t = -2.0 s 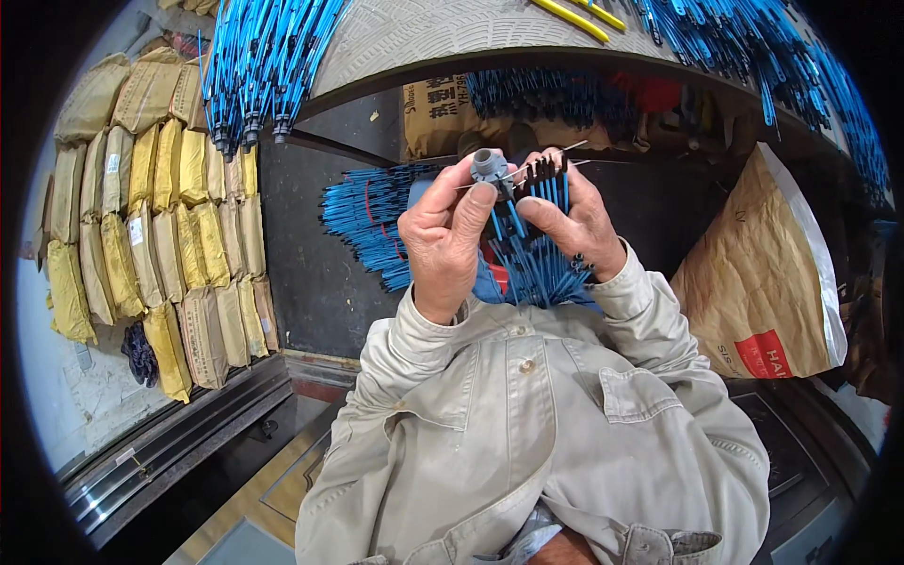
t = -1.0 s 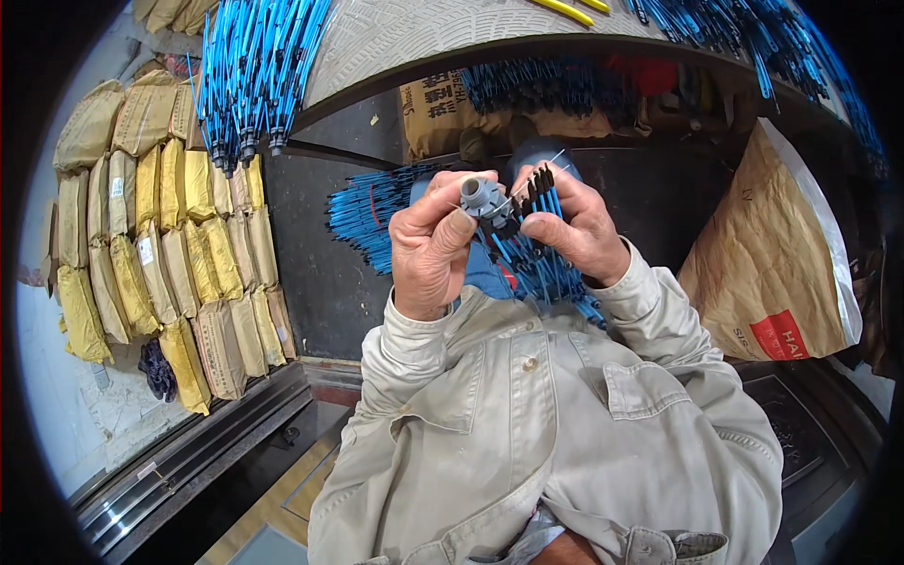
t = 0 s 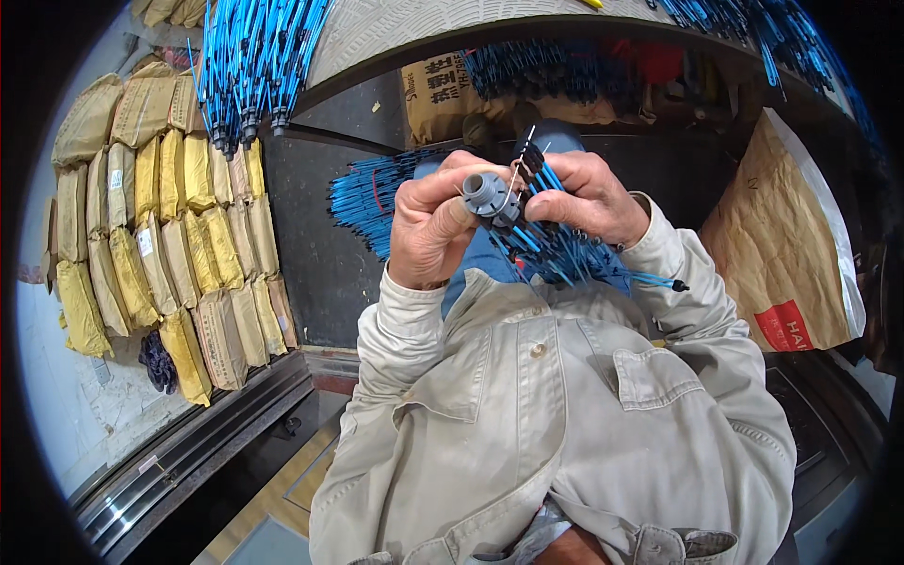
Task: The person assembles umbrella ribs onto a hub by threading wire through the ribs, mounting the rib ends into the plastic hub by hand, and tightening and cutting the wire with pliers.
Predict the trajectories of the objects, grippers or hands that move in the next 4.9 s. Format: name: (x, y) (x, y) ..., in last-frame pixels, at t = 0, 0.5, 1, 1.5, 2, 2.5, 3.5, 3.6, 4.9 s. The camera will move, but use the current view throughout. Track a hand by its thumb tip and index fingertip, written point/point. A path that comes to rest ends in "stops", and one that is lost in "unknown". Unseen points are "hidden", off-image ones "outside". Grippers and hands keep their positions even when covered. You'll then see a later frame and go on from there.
gray plastic umbrella hub: (487, 196) (503, 219) (508, 226) (537, 267) (539, 137) (494, 135) (493, 128) (493, 128) (455, 135)
wired bunch of blue umbrella ribs: (554, 247) (550, 252) (542, 266) (578, 277) (572, 205) (529, 196) (532, 185) (533, 185) (501, 174)
left hand: (466, 210)/(494, 171) (484, 234)/(514, 200) (482, 236)/(507, 203) (502, 288)/(531, 247) (555, 184)/(540, 112) (509, 164)/(491, 119) (505, 155)/(485, 113) (505, 154)/(486, 113) (474, 145)/(461, 121)
right hand: (526, 216)/(511, 200) (542, 238)/(532, 213) (538, 259)/(537, 227) (557, 275)/(537, 253) (545, 172)/(576, 160) (524, 170)/(536, 160) (532, 164)/(527, 132) (530, 166)/(526, 133) (520, 170)/(510, 134)

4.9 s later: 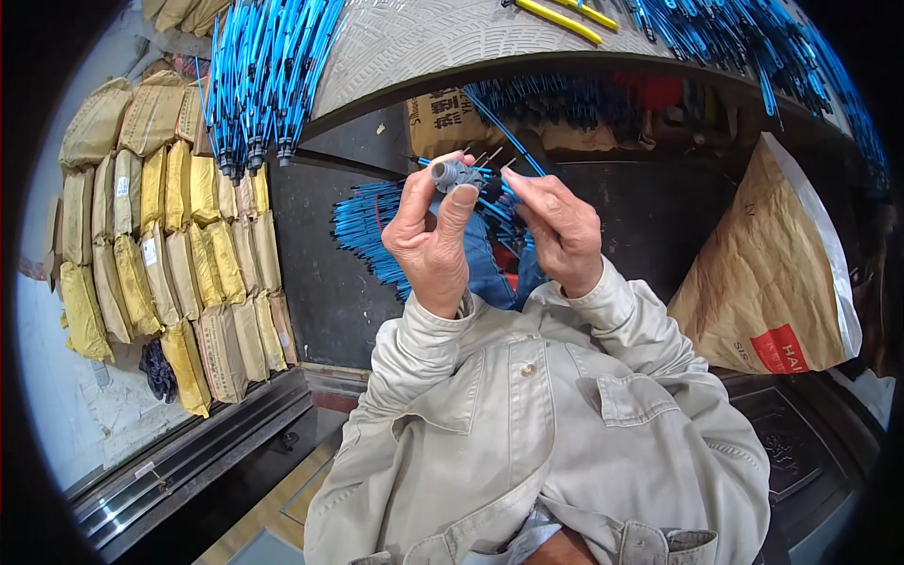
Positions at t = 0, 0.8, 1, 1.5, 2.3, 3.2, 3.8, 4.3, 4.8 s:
gray plastic umbrella hub: (453, 177) (455, 176) (459, 179) (467, 194) (470, 204) (459, 192) (461, 198) (499, 226) (493, 236)
wired bunch of blue umbrella ribs: (497, 215) (502, 222) (505, 223) (512, 233) (514, 217) (511, 218) (518, 232) (545, 252) (553, 269)
left hand: (471, 187)/(460, 161) (472, 188)/(461, 162) (481, 191)/(465, 163) (491, 207)/(478, 171) (503, 209)/(485, 177) (487, 199)/(478, 169) (482, 211)/(477, 173) (544, 218)/(515, 197) (529, 224)/(505, 207)
right hand: (516, 209)/(506, 176) (517, 199)/(499, 179) (525, 200)/(501, 182) (542, 220)/(506, 204) (538, 217)/(535, 190) (525, 215)/(518, 195) (523, 214)/(514, 202) (544, 238)/(547, 232) (551, 241)/(553, 240)

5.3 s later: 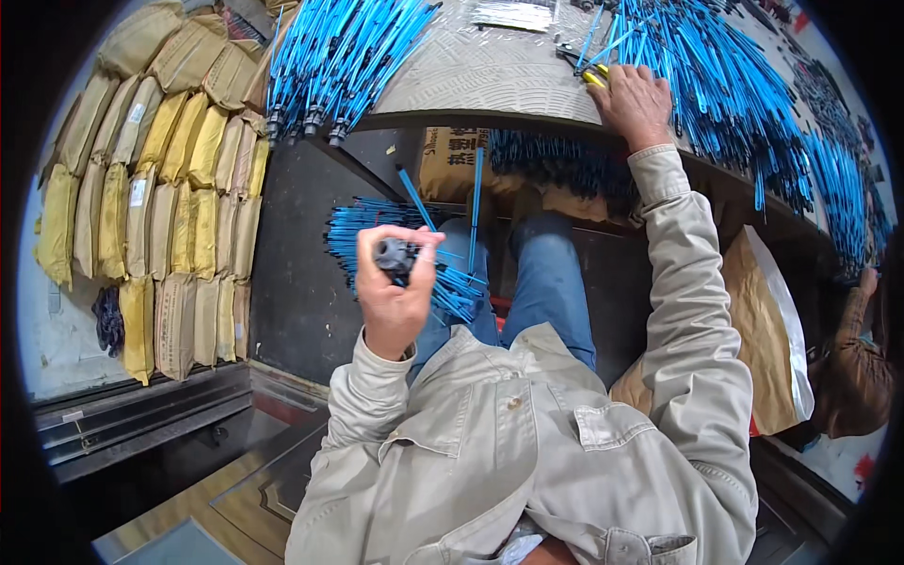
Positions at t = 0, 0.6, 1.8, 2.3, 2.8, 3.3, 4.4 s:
gray plastic umbrella hub: (393, 256) (420, 240) (429, 264) (432, 277) (442, 312) (442, 308) (441, 287)
wired bunch of blue umbrella ribs: (446, 280) (454, 277) (453, 298) (447, 305) (468, 300) (473, 299) (472, 311)
yellow-handled pliers: (589, 71) (603, 84) (510, 224) (504, 263) (509, 322) (519, 322) (515, 277)
left hand: (430, 246)/(410, 234) (448, 239)/(433, 228) (455, 273)/(433, 247) (459, 290)/(439, 256) (482, 366)/(482, 292) (475, 370)/(488, 292) (494, 327)/(477, 260)
right hand: (597, 83)/(615, 82) (606, 109)/(625, 109) (521, 191)/(495, 181) (551, 266)/(549, 233) (566, 346)/(554, 314) (599, 379)/(548, 328) (576, 285)/(551, 254)

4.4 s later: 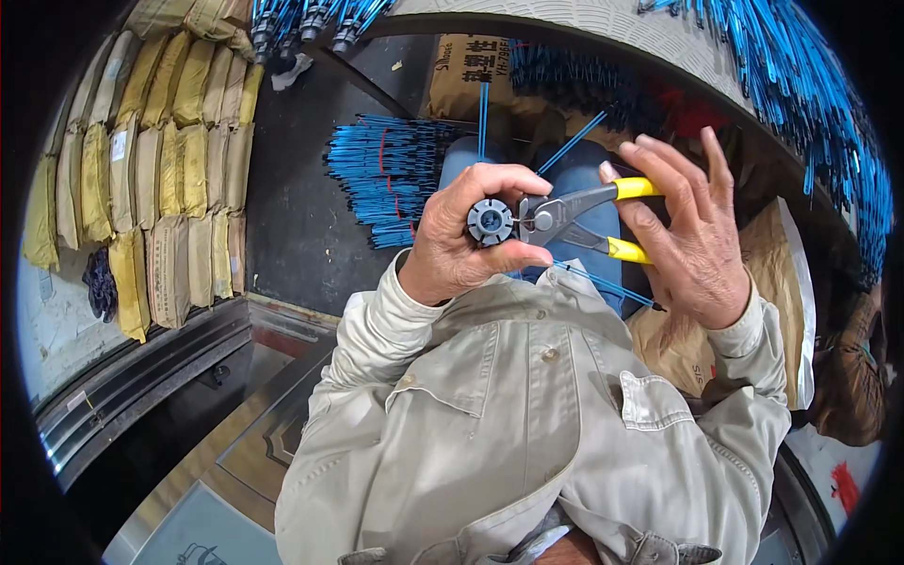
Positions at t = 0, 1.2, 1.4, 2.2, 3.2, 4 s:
gray plastic umbrella hub: (490, 222) (487, 210) (482, 195) (568, 237) (438, 219) (434, 254)
wired bunch of blue umbrella ribs: (528, 254) (482, 269) (482, 261) (531, 244) (488, 245) (485, 271)
yellow-handled pliers: (586, 219) (562, 268) (599, 212) (599, 138) (570, 194) (550, 256)
left hand: (553, 275)/(537, 192) (483, 297)/(544, 195) (488, 276)/(539, 159) (561, 243)/(557, 198) (496, 237)/(468, 208) (497, 292)/(482, 218)
right hand: (639, 233)/(619, 194) (617, 307)/(602, 339) (627, 250)/(610, 288) (570, 183)/(558, 162) (553, 152)/(549, 145) (591, 294)/(590, 227)

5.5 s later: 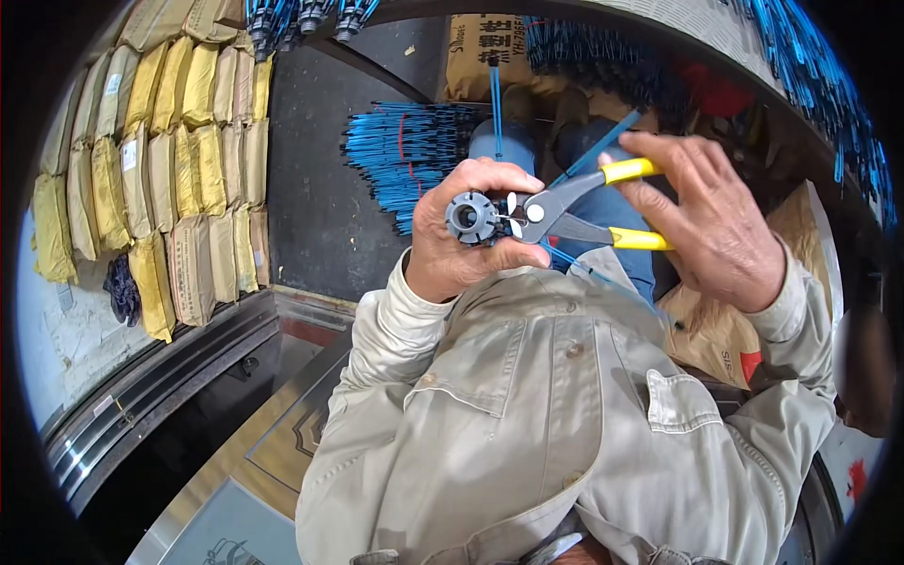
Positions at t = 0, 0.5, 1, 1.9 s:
gray plastic umbrella hub: (472, 218) (457, 202) (456, 180) (432, 209)
wired bunch of blue umbrella ribs: (537, 240) (519, 244) (516, 237) (526, 249)
yellow-handled pliers: (582, 210) (565, 193) (569, 170) (528, 216)
left hand: (548, 279)/(530, 190) (542, 250)/(507, 175) (541, 226)/(507, 155) (509, 271)/(483, 188)
right hand: (655, 231)/(628, 178) (624, 219)/(634, 185) (638, 182)/(654, 162) (568, 242)/(572, 221)

